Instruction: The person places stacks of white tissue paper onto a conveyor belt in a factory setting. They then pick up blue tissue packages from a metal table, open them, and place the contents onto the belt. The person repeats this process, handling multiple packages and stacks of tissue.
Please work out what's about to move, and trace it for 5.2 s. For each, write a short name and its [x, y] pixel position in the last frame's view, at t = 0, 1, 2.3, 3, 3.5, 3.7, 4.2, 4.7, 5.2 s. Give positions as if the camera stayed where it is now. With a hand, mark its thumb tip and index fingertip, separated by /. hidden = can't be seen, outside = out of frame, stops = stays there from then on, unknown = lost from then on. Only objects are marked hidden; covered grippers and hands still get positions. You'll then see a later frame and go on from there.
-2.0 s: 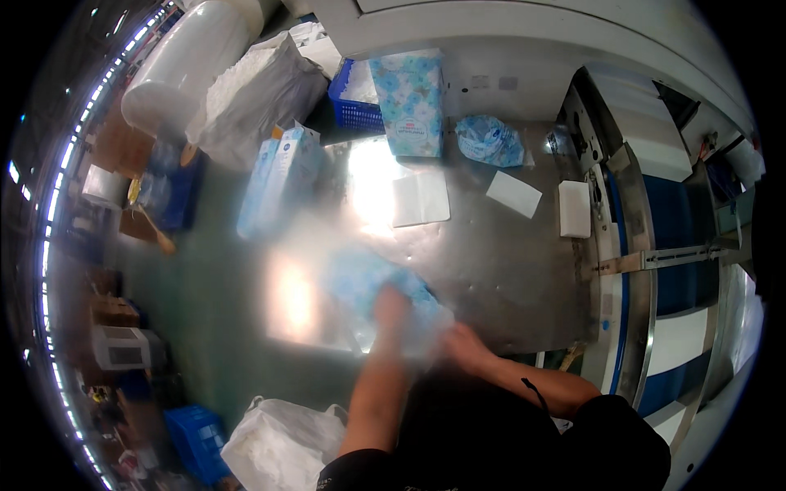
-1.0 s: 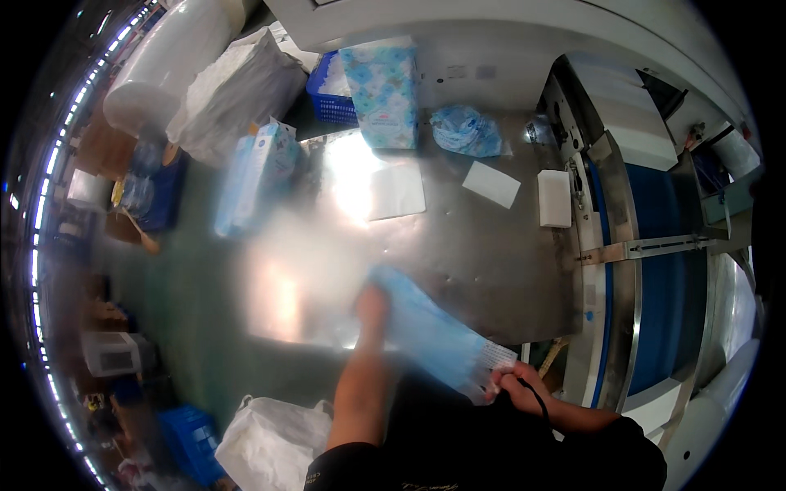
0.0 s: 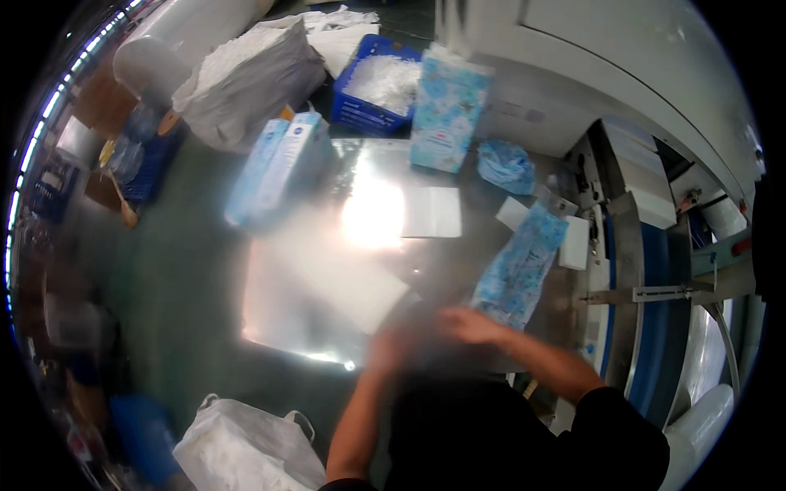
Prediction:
long white tissue stack: [340, 270] [378, 293] [449, 343] [433, 343] [472, 349] [455, 354] [444, 343] [439, 353] [457, 337]
left hand: [397, 334]/[394, 329] [331, 280]/[323, 265] [367, 360]/[353, 320] [355, 335]/[349, 320] [383, 350]/[401, 335] [375, 346]/[388, 337] [367, 363]/[358, 338] [384, 375]/[381, 354] [447, 370]/[469, 347]
right hand: [444, 324]/[440, 315] [430, 303]/[435, 300] [471, 378]/[496, 331] [462, 360]/[478, 326] [485, 414]/[509, 366] [486, 420]/[503, 368] [484, 375]/[512, 338] [488, 382]/[497, 361] [505, 364]/[496, 346]

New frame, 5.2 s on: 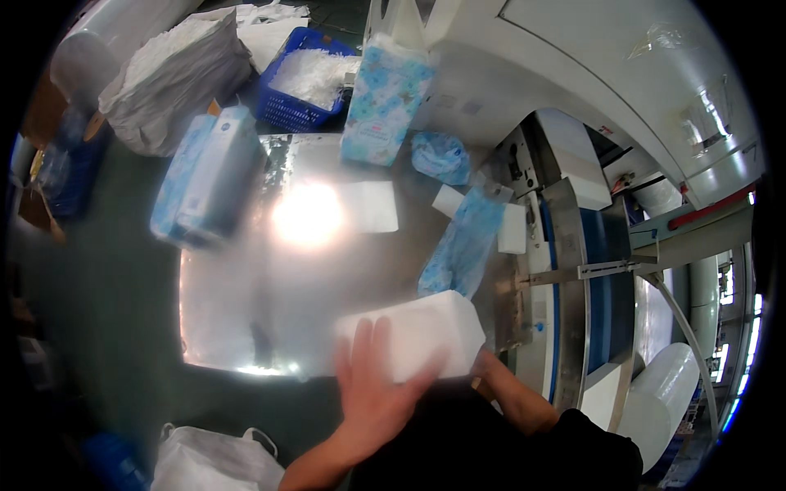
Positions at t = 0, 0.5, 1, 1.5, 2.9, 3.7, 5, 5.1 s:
long white tissue stack: [415, 338] [451, 344] [408, 331] [386, 348] [393, 344] [406, 342] [410, 350] [410, 350]
thin bundle of white tissues: hidden hidden hidden hidden hidden [511, 228] [361, 303] [363, 302]
left hand: [412, 373]/[434, 347] [455, 391]/[487, 360] [370, 351]/[364, 286] [342, 312]/[324, 291] [350, 322]/[329, 300] [357, 322]/[330, 297] [359, 309]/[342, 295] [360, 309]/[340, 295]
right hand: [459, 358]/[446, 340] [467, 357]/[450, 340] [464, 348]/[446, 335] [440, 350]/[437, 353] [494, 246]/[506, 233] [507, 240]/[515, 230] [387, 320]/[376, 309] [385, 320]/[375, 308]

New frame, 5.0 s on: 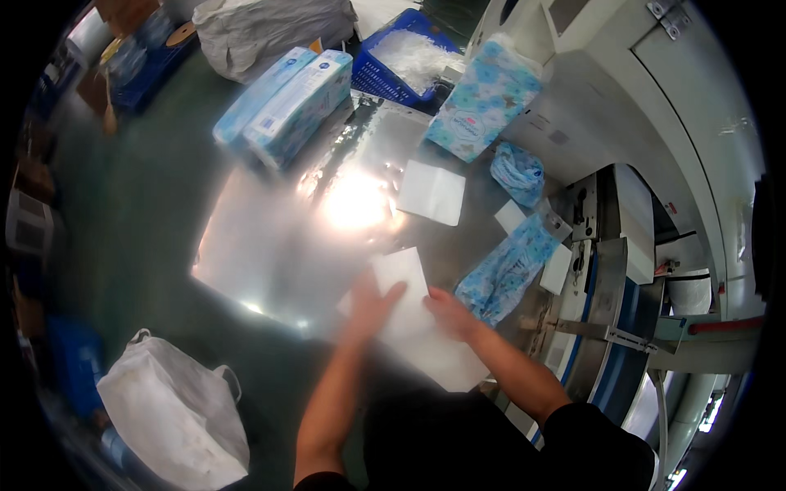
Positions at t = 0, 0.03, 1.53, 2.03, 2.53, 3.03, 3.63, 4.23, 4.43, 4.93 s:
long white tissue stack: [427, 345] [427, 345] [415, 320] [415, 330] [409, 334] [409, 329] [432, 316] outside outside outside
thin bundle of white tissues: [400, 281] [402, 281] [363, 272] hidden hidden hidden hidden hidden hidden hidden
left hand: [398, 285]/[385, 265] [399, 285]/[385, 265] [321, 287]/[337, 283] [374, 286]/[351, 273] [337, 320]/[342, 311] [334, 296]/[331, 284] [375, 305]/[379, 289] outside outside outside
right hand: [418, 307]/[410, 294] [416, 307]/[410, 293] [376, 229]/[364, 231] [484, 381]/[477, 385] [455, 379]/[483, 358] [448, 376]/[469, 359] [454, 364]/[462, 362] outside outside outside

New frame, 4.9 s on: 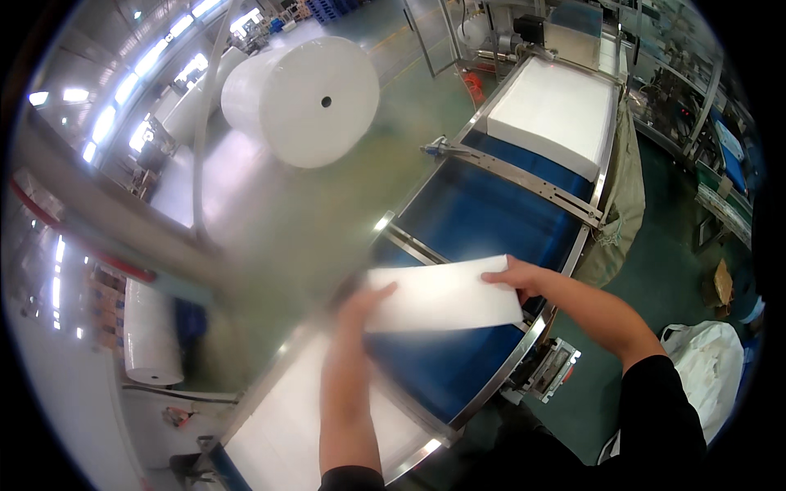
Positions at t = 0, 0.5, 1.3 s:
long white tissue stack: [442, 296] [435, 311] [458, 290]
left hand: [389, 291]/[377, 282] [398, 286]/[379, 269] outside
right hand: [482, 277]/[487, 271] [486, 346]/[506, 325] [420, 248]/[409, 236]

